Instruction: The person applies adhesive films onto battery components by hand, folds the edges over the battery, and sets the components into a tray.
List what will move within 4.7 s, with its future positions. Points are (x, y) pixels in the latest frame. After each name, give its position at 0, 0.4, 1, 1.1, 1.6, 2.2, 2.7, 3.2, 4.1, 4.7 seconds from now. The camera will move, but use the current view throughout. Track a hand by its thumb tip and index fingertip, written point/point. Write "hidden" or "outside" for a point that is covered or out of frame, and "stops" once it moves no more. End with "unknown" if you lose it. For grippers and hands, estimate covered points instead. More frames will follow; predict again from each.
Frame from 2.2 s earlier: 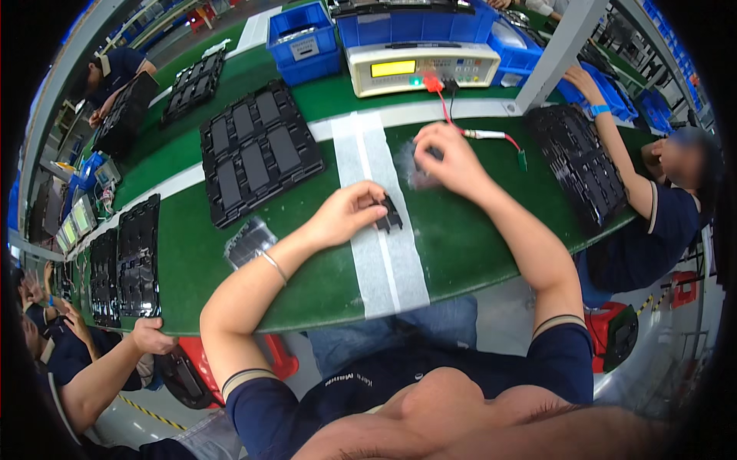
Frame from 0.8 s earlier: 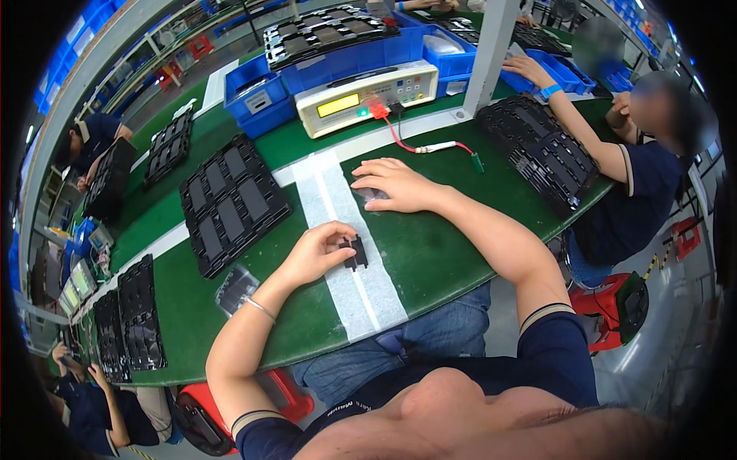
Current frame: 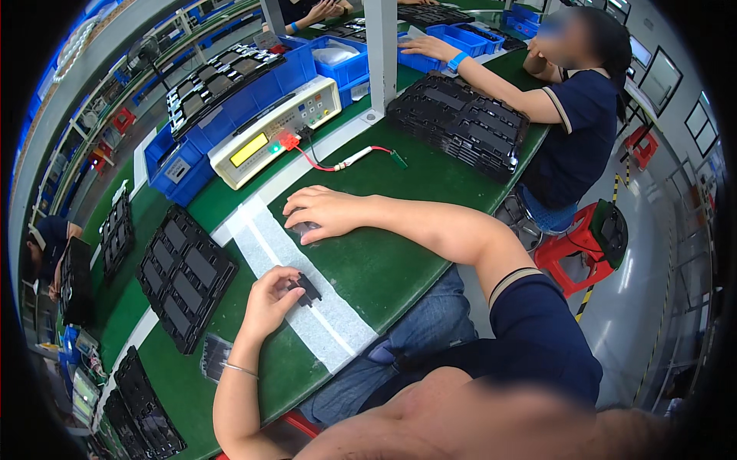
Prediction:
right hand: (306, 243)/(293, 227) (300, 235)/(290, 227) (308, 224)/(303, 221) (309, 224)/(304, 220) (306, 224)/(300, 216) (302, 220)/(300, 218) (305, 214)/(304, 213) (308, 218)/(306, 215) (303, 213)/(299, 210) (301, 208)/(299, 206)

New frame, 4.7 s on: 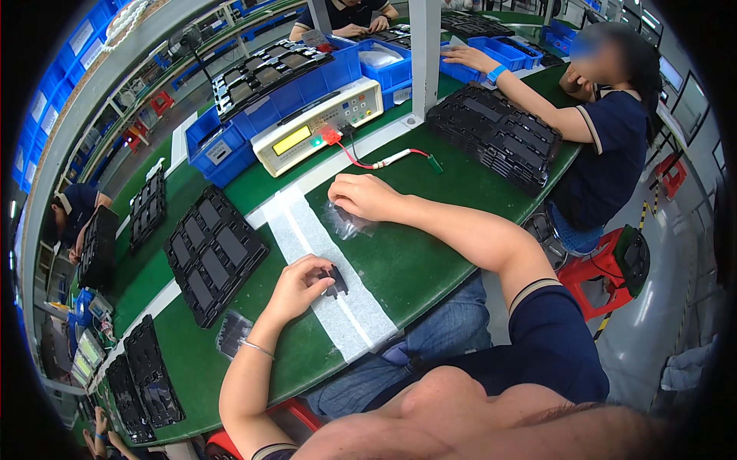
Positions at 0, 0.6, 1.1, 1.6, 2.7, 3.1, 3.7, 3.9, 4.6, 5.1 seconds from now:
right hand: (337, 201)/(335, 199) (342, 201)/(337, 204) (336, 205)/(334, 202) (335, 211)/(330, 203) (335, 224)/(332, 216) (335, 224)/(328, 218) (334, 223)/(325, 219) (333, 219)/(324, 216) (339, 219)/(328, 216) (338, 219)/(330, 215)

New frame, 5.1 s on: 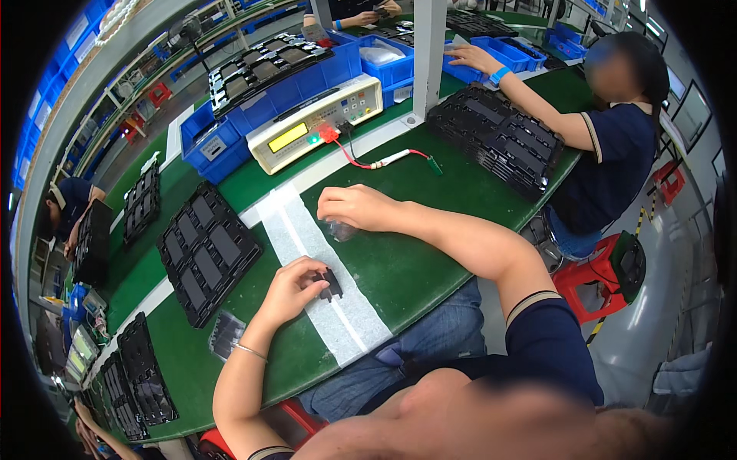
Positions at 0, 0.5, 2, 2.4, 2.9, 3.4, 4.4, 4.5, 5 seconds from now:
left hand: (325, 287)/(325, 272) (324, 286)/(325, 272) (327, 292)/(328, 276) (329, 286)/(330, 269) (328, 282)/(328, 264) (329, 288)/(328, 266) (305, 284)/(305, 269) (300, 285)/(301, 269) outside/(222, 446)
right hand: (334, 221)/(326, 217) (334, 217)/(326, 216) (336, 251)/(332, 240) (337, 213)/(335, 206) (350, 196)/(346, 187) (357, 193)/(351, 186) (369, 215)/(352, 204) (364, 214)/(350, 204) (361, 202)/(358, 191)

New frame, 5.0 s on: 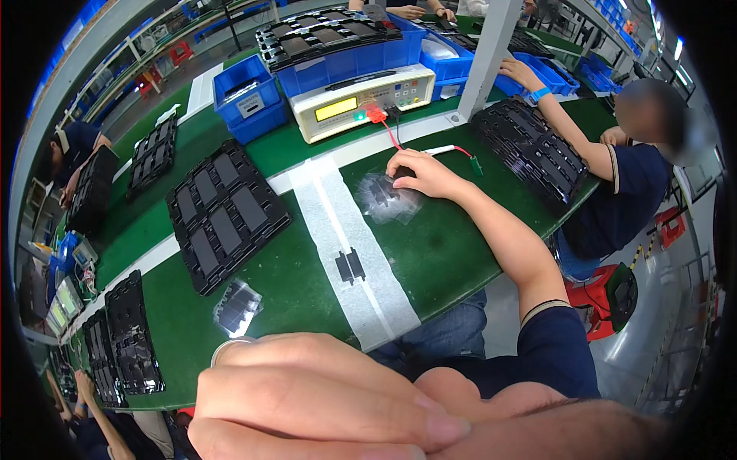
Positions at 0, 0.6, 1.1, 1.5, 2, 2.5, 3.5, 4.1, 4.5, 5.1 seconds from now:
black rectangular battery: (226, 230) (226, 230) (226, 230) (226, 230) (226, 230) (226, 230) (226, 230) (222, 225) (241, 206) (350, 243)
right hand: (396, 187)/(395, 175) (392, 181)/(394, 176) (388, 180)/(385, 178) (386, 181)/(383, 179) (385, 179)/(383, 178) (394, 182)/(393, 180) (393, 166)/(390, 164) (390, 172)/(386, 170) (355, 194)/(347, 183) (350, 236)/(346, 201)

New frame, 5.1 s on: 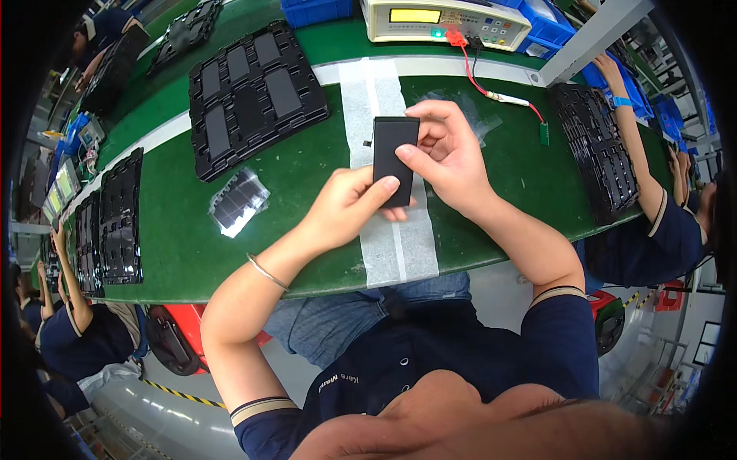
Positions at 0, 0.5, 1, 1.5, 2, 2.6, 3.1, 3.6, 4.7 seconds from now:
black rectangular battery: (394, 160) (412, 159) (403, 147) (390, 131) (402, 151) (372, 145) (405, 184) (409, 194) (387, 175)
left hand: (392, 179)/(404, 184) (410, 174)/(415, 193) (405, 152)/(413, 172) (389, 143)/(397, 161) (402, 165)/(410, 181) (378, 155)/(394, 173) (402, 194)/(419, 212) (409, 207)/(417, 228) (390, 186)/(405, 196)
right hand: (400, 152)/(408, 110) (420, 152)/(419, 115) (446, 166)/(462, 107) (298, 296)/(287, 283) (365, 265)/(359, 258) (452, 300)/(442, 292) (439, 116)/(383, 119) (448, 136)/(383, 138) (409, 184)/(380, 162)

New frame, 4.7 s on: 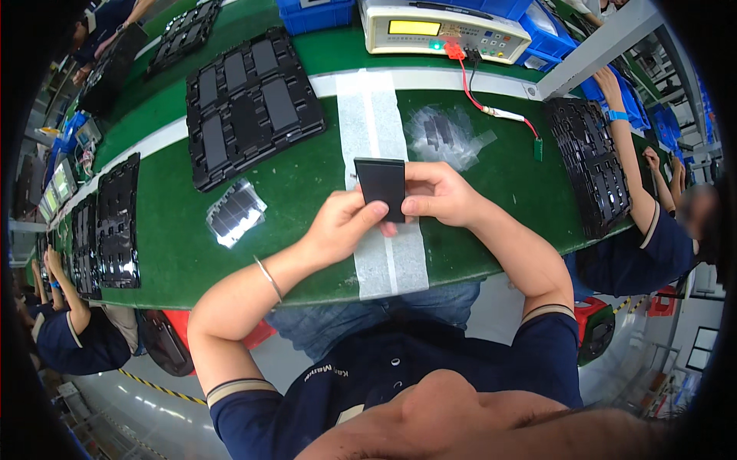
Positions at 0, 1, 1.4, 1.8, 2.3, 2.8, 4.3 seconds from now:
black rectangular battery: (381, 191) (425, 215) (423, 219) (421, 217) (422, 216) (423, 217) (425, 223)
left hand: (384, 203)/(398, 212) (352, 271)/(372, 234) (348, 268)/(370, 239) (350, 254)/(367, 236) (347, 269)/(370, 237) (348, 269)/(371, 237) (354, 260)/(367, 245)
right hand: (402, 203)/(375, 179) (439, 235)/(422, 208) (442, 236)/(424, 210) stops

